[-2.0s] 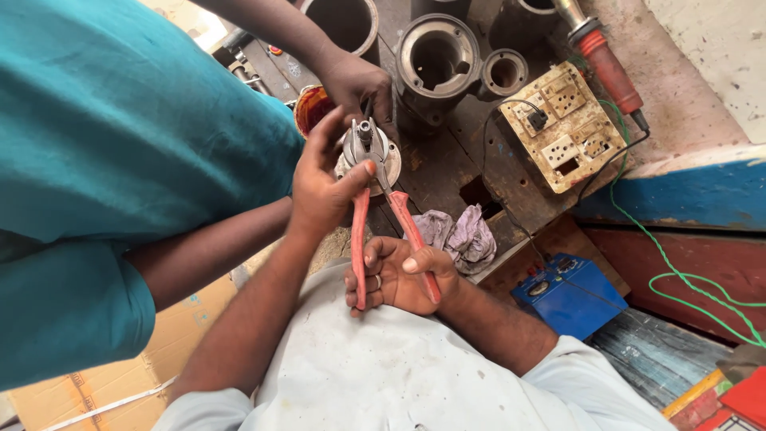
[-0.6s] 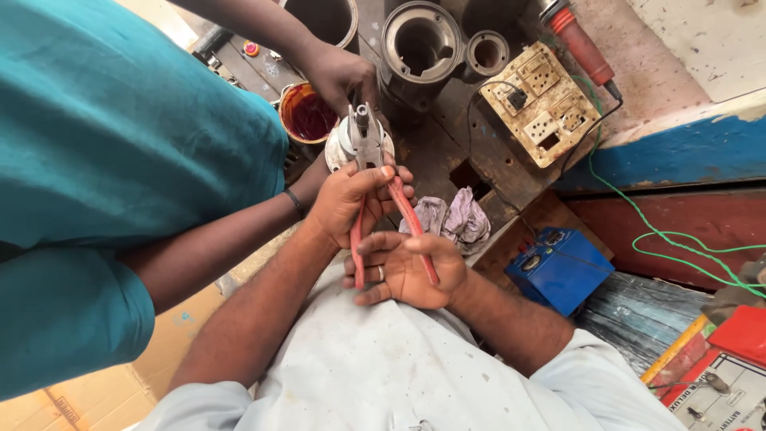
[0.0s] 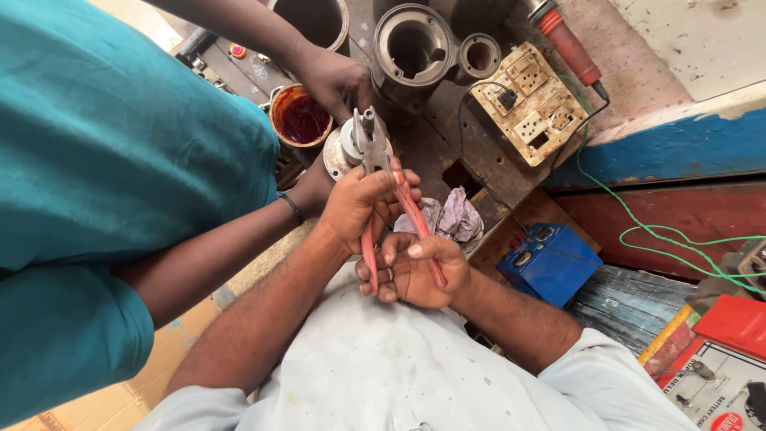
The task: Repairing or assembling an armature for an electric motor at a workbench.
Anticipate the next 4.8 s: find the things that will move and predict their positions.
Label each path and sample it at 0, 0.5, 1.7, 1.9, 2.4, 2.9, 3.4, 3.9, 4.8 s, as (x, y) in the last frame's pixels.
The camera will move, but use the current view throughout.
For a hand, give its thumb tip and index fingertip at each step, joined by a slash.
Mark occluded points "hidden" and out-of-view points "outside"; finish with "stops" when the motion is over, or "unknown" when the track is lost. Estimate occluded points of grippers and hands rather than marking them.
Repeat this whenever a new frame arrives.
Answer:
red-handled pliers: (382, 183) (383, 188) (373, 185) (367, 188) (378, 190) (378, 186) (378, 191) (355, 212) (419, 208)
motor armature with drive gear: (353, 153) (353, 153) (353, 153) (353, 153) (353, 153) (353, 153) (353, 153) (357, 162) (339, 164)
left hand: (396, 174)/(399, 166) (394, 189)/(410, 194) (383, 202)/(404, 193) (379, 206)/(402, 198) (387, 209)/(410, 202) (383, 207)/(410, 202) (368, 192)/(400, 199) (344, 164)/(344, 123) (336, 143)/(340, 118)
right hand: (417, 249)/(395, 262) (410, 250)/(392, 270) (458, 216)/(372, 262) (430, 234)/(370, 272) (401, 261)/(402, 289) (395, 256)/(383, 276) (390, 267)/(349, 262) (365, 319)/(329, 295) (436, 269)/(439, 226)

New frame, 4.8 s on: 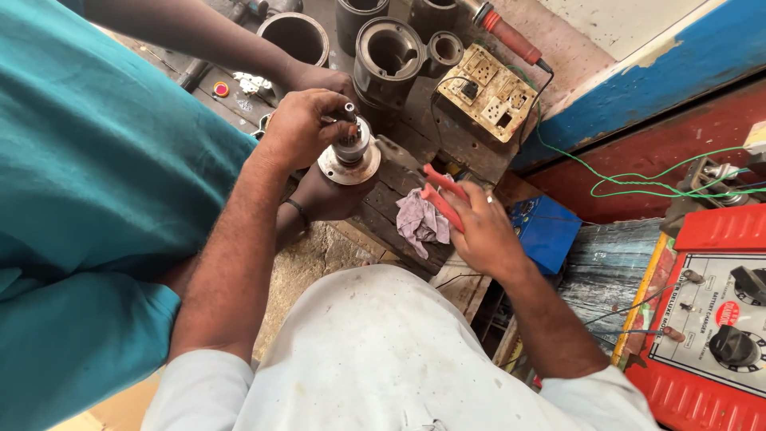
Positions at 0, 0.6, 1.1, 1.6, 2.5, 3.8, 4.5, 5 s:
red-handled pliers: (426, 181) (416, 149) (412, 147) (392, 146) (398, 150) (362, 149) (370, 164) (357, 145)
motor armature with drive gear: (349, 157) (346, 155) (349, 154) (348, 155) (351, 155) (365, 133) (383, 152) (385, 146)
left hand: (352, 132)/(350, 111) (352, 126)/(347, 105) (352, 125)/(347, 103) (351, 125)/(347, 102) (351, 110)/(354, 105) (386, 155)/(320, 101) (385, 172)/(367, 109) (363, 160)/(347, 130)
right hand: (454, 229)/(447, 192) (462, 189)/(442, 156) (449, 195)/(435, 164) (418, 199)/(415, 178) (418, 195)/(415, 181) (361, 270)/(361, 242) (377, 121)/(375, 99) (392, 101)/(383, 90)

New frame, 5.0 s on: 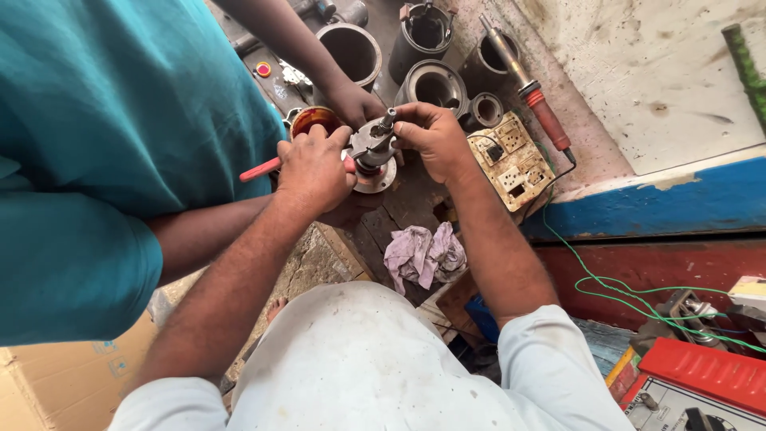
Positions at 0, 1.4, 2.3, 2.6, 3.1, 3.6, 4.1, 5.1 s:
red-handled pliers: (347, 156) (343, 147) (344, 150) (348, 149) (359, 161) (372, 175) (438, 224) (380, 216)
motor armature with drive gear: (375, 168) (359, 160) (359, 160) (359, 160) (359, 160) (372, 161) (381, 169) (373, 190)
left hand: (348, 173)/(343, 139) (351, 190)/(317, 142) (336, 211)/(292, 152) (333, 210)/(307, 160) (347, 228)/(300, 161) (347, 168)/(350, 116) (387, 156)/(385, 118) (383, 206)/(342, 127)
right hand: (395, 127)/(391, 114) (352, 132)/(342, 105) (291, 160)/(277, 149) (281, 189)/(275, 170) (352, 201)/(339, 198) (395, 225)/(384, 231) (437, 264)/(438, 265) (372, 187)/(383, 159)

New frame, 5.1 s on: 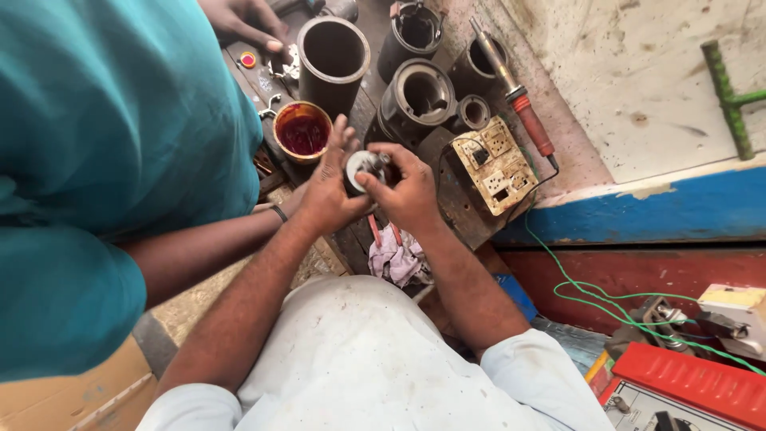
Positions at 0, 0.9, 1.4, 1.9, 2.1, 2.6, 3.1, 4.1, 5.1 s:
motor armature with drive gear: (363, 176) (292, 157) (315, 175) (321, 190) (326, 186) (333, 217) (226, 209) (80, 347) (87, 349)
metal fork lever: (268, 111) (268, 111) (268, 111) (268, 111) (268, 111) (268, 111) (268, 111) (270, 98) (315, 129)
left hand: (372, 196)/(334, 116) (324, 231)/(336, 226) (314, 185)/(362, 213) (296, 192)/(367, 201) (290, 194)/(361, 192) (308, 213)/(346, 209) (175, 120)/(186, 115) (195, 91)/(191, 79) (245, 137)/(254, 154)
right hand: (362, 175)/(373, 149) (323, 153)/(339, 160) (326, 172)/(338, 159) (321, 192)/(333, 177) (331, 189)/(343, 174) (359, 255)/(367, 246) (372, 232)/(368, 212) (285, 93)/(289, 85) (330, 133)/(329, 124)

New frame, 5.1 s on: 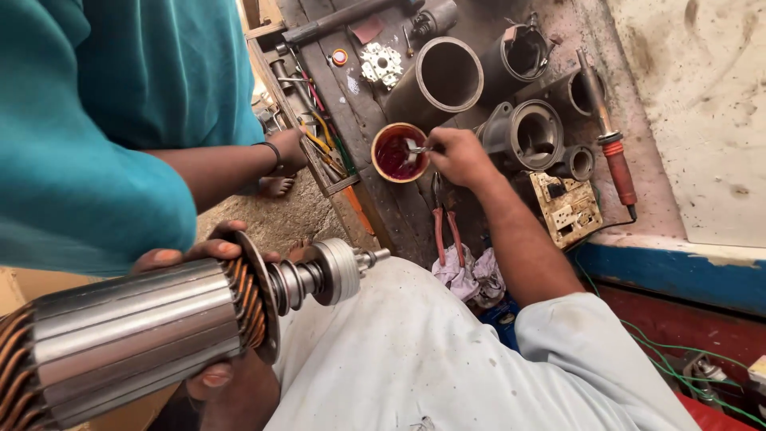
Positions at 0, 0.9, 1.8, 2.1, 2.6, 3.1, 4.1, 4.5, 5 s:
motor armature with drive gear: (138, 335) (209, 335) (440, 384) (455, 366) (444, 310) (435, 286) (428, 273) (438, 268) (452, 267)
metal fork lever: (416, 150) (526, 280) (633, 312) (641, 314) (670, 327) (672, 321) outside (621, 385) (604, 369)
left hand: (314, 124)/(319, 143) (326, 314)/(321, 238) (472, 427)/(474, 314) (487, 408)/(470, 299) (473, 359)/(459, 255) (461, 333)/(472, 259) (464, 327)/(460, 251) (466, 326)/(467, 256) (481, 328)/(478, 252)
right hand: (429, 156)/(429, 145) (533, 245)/(535, 221) (622, 295)/(604, 288) (626, 297)/(605, 290) (646, 308)/(623, 298) (640, 308)/(624, 297) (624, 352)/(609, 335) (580, 277)/(564, 275) (567, 268)/(559, 268)

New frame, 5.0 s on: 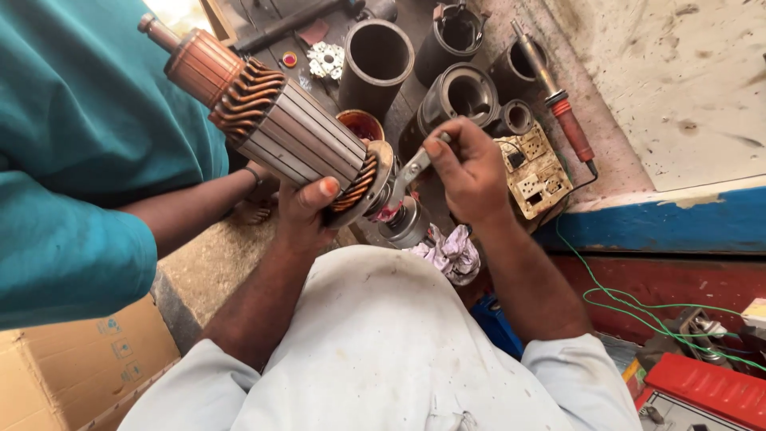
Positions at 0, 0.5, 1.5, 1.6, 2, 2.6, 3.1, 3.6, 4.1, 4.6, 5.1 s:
motor armature with drive gear: (303, 141) (322, 141) (353, 132) (357, 128) (327, 106) (348, 121) (311, 103) (283, 131) (252, 156) (250, 196) (226, 173)
metal fork lever: (409, 174) (421, 161) (444, 150) (438, 161) (411, 214) (416, 198) (420, 184) (392, 186) (372, 195) (363, 211) (351, 197)
left hand: (329, 184)/(343, 140) (346, 198)/(376, 143) (373, 189)/(399, 143) (369, 185)/(394, 145) (356, 158)/(372, 118) (363, 172)/(391, 144) (336, 149)/(361, 118) (312, 166)/(325, 137) (296, 197)/(269, 125) (293, 227)/(254, 157) (270, 205)/(243, 142)
right hand: (430, 145)/(432, 153) (437, 141)/(432, 150) (461, 134)/(449, 145) (426, 135)/(413, 143) (406, 241)/(421, 223) (419, 148)/(405, 151) (426, 184)/(435, 175) (438, 190)/(442, 169) (415, 180)/(402, 143) (383, 146)/(368, 146) (396, 141)/(390, 135)

